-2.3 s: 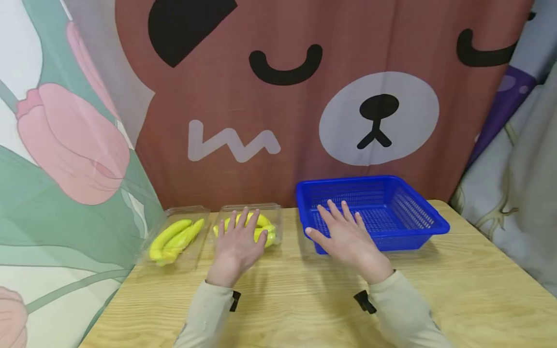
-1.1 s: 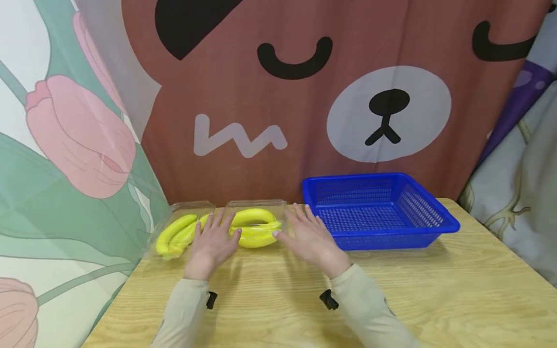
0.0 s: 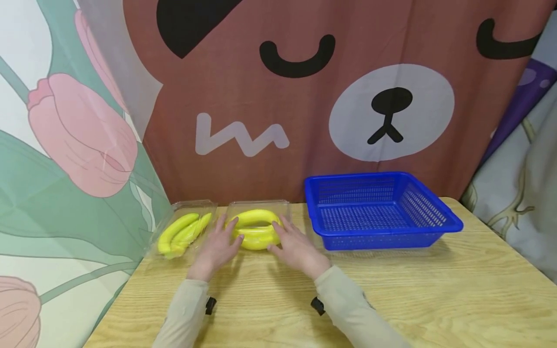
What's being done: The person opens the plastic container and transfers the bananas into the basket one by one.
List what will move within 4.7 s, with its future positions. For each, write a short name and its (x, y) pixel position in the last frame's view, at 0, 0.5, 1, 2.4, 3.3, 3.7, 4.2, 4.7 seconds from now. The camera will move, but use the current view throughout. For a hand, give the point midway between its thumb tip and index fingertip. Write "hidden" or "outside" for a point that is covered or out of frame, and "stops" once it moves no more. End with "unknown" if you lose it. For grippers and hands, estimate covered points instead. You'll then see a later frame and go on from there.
clear plastic clamshell container: (258, 225) (259, 237) (259, 238) (258, 238) (258, 236) (259, 236) (259, 226) (261, 225)
left hand: (242, 227) (242, 244) (241, 244) (236, 241) stops
right hand: (272, 234) (278, 253) (278, 248) (274, 239) (283, 224) (293, 213) (282, 202) (275, 207)

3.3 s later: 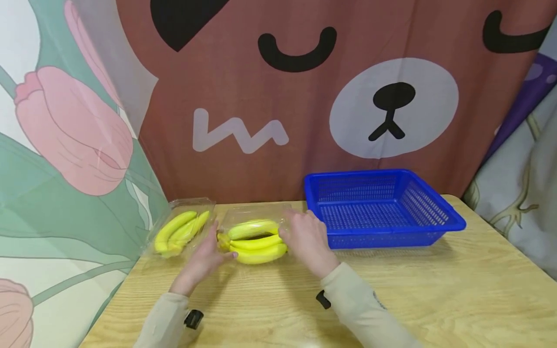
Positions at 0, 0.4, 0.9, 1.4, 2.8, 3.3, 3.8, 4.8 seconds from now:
clear plastic clamshell container: (257, 235) (257, 235) (258, 224) (260, 223) (259, 223) (260, 224) (263, 224) (266, 223)
bunch of yellow bananas: (257, 249) (257, 249) (257, 249) (257, 249) (246, 251) (247, 250) (248, 250) (250, 237)
right hand: (282, 223) (292, 212) (281, 200) (274, 205) (252, 247) (257, 245) (260, 244) (269, 232)

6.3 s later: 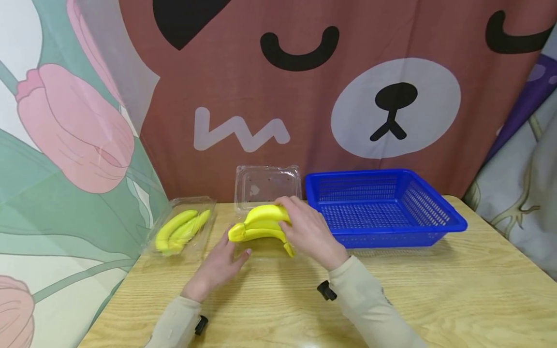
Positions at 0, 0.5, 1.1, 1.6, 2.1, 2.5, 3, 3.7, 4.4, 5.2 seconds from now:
bunch of yellow bananas: (263, 219) (283, 212) (328, 200) (367, 199) (384, 199) (380, 201) (375, 206) (376, 212) (383, 213) (383, 213)
right hand: (279, 214) (298, 209) (343, 198) (382, 197) (399, 197) (393, 199) (390, 204) (389, 204) (379, 200) (304, 206)

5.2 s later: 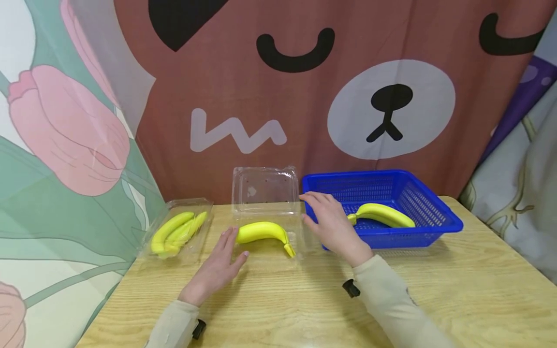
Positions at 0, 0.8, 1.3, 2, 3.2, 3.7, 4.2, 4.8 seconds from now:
single yellow banana: (265, 230) (261, 231) (261, 231) (261, 231) (266, 208) (296, 200) (341, 192) (384, 197)
right hand: (302, 207) (272, 233) (270, 231) (274, 230) (286, 206) (316, 197) (359, 192) (405, 196)

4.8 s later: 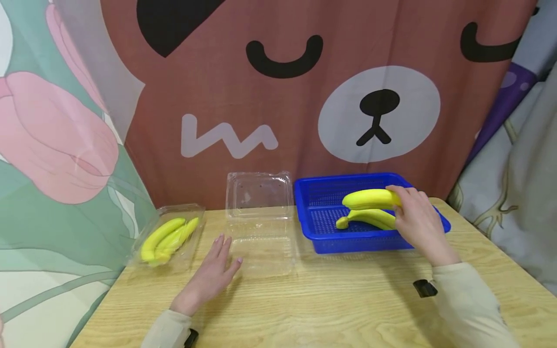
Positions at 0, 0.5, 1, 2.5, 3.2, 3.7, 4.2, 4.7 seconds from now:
single yellow banana: (372, 199) (369, 198) (361, 200) (359, 217) stops
right hand: (394, 198) (391, 196) (380, 198) (369, 200) (357, 202) (309, 207) (258, 221) (218, 227)

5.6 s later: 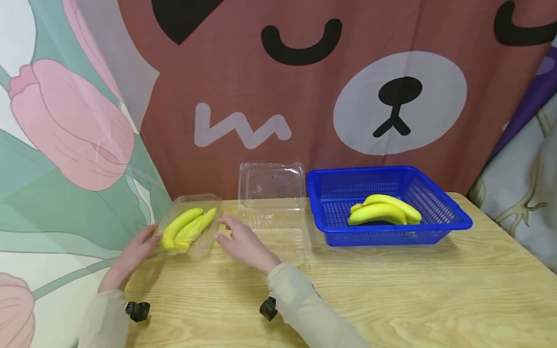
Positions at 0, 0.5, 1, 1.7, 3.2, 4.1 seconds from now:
clear plastic container of bananas: (188, 226) (196, 228) (193, 231) (199, 218) (285, 204) (343, 206)
left hand: (161, 229) (170, 233) (168, 233) (172, 218) (261, 205) (315, 203)
right hand: (216, 227) (210, 239) (213, 238) (226, 216) (323, 199) (385, 197)

